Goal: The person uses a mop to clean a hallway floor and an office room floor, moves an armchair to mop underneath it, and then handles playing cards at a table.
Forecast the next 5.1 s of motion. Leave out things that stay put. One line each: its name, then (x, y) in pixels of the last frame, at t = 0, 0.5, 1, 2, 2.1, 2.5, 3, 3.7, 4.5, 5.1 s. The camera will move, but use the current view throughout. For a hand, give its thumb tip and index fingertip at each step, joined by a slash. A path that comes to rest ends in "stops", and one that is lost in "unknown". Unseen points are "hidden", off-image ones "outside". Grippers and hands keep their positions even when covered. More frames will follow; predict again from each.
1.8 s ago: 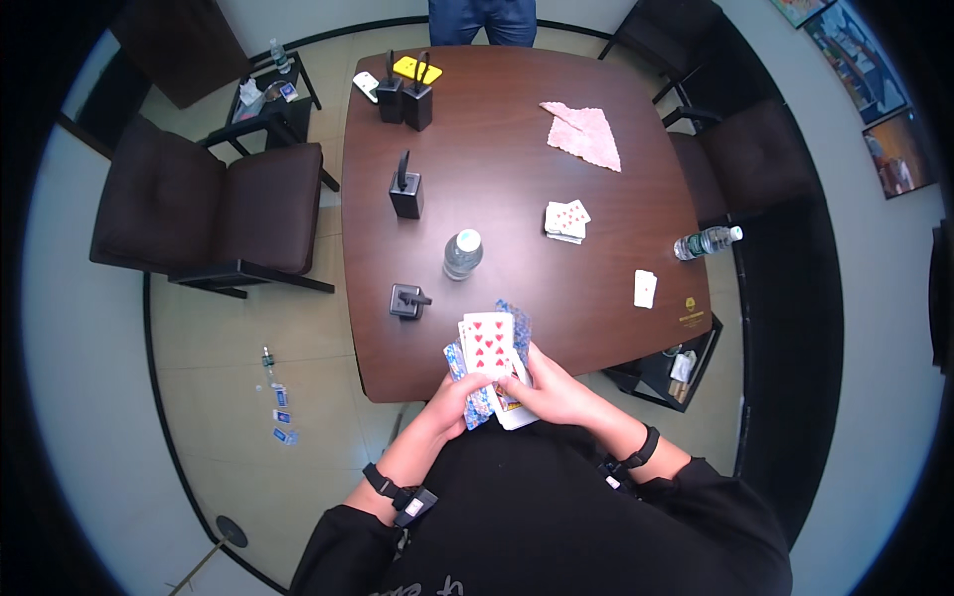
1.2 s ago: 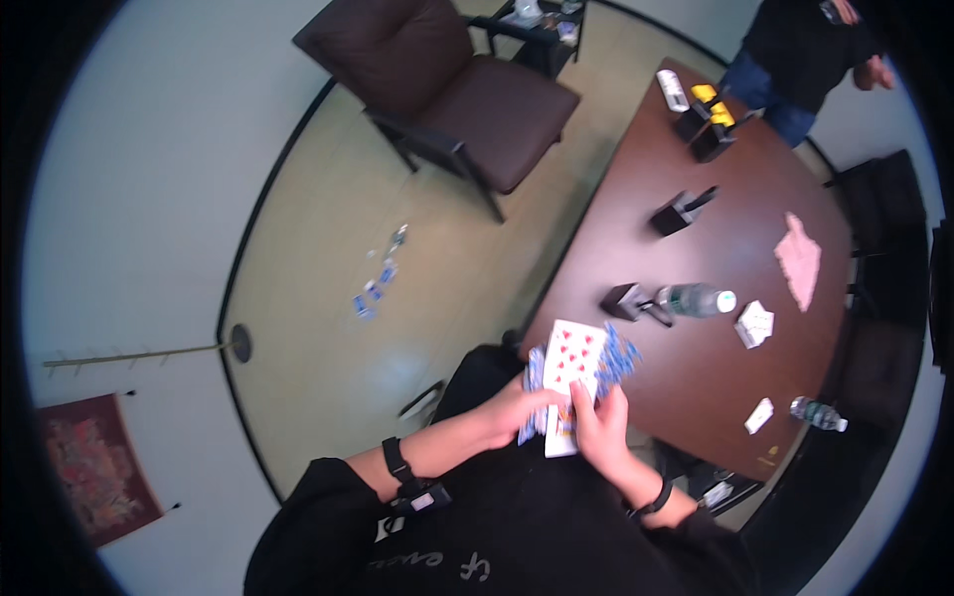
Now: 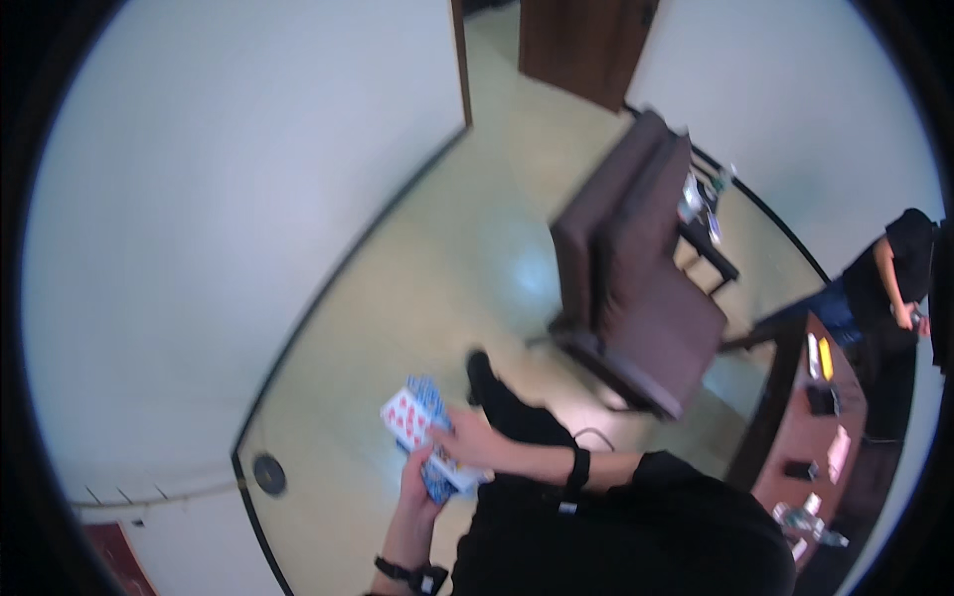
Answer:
bunch of playing cards: (426, 437) (334, 205) (481, 34) (573, 49) (572, 44) (520, 13) outside outside outside outside
left hand: (426, 449)/(445, 436) (327, 208)/(344, 210) (477, 36)/(482, 44) (572, 41)/(581, 51) (574, 39)/(581, 49) (516, 10)/(521, 17) outside outside outside outside
right hand: (430, 432)/(439, 427) (335, 191)/(337, 197) (490, 36)/(492, 39) (578, 50)/(579, 53) (578, 42)/(580, 43) (525, 8)/(522, 12) outside outside outside outside

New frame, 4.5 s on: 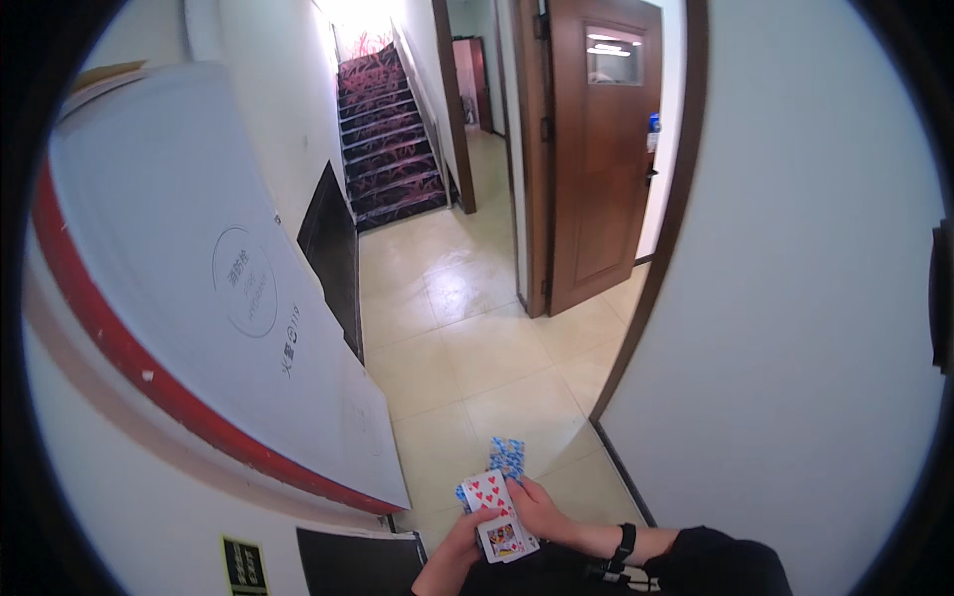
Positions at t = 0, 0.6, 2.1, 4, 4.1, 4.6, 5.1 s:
bunch of playing cards: (496, 510) (415, 285) (499, 167) hidden hidden hidden hidden
left hand: (494, 512)/(504, 504) (411, 292)/(425, 292) (500, 161)/(504, 168) (425, 180)/(424, 182) (436, 177)/(435, 179) (391, 205)/(394, 208) (314, 267)/(315, 269)
right hand: (512, 483)/(501, 490) (423, 264)/(425, 272) (507, 166)/(504, 170) (351, 192)/(351, 193) (359, 193)/(358, 196) (302, 218)/(303, 222) (292, 246)/(294, 245)

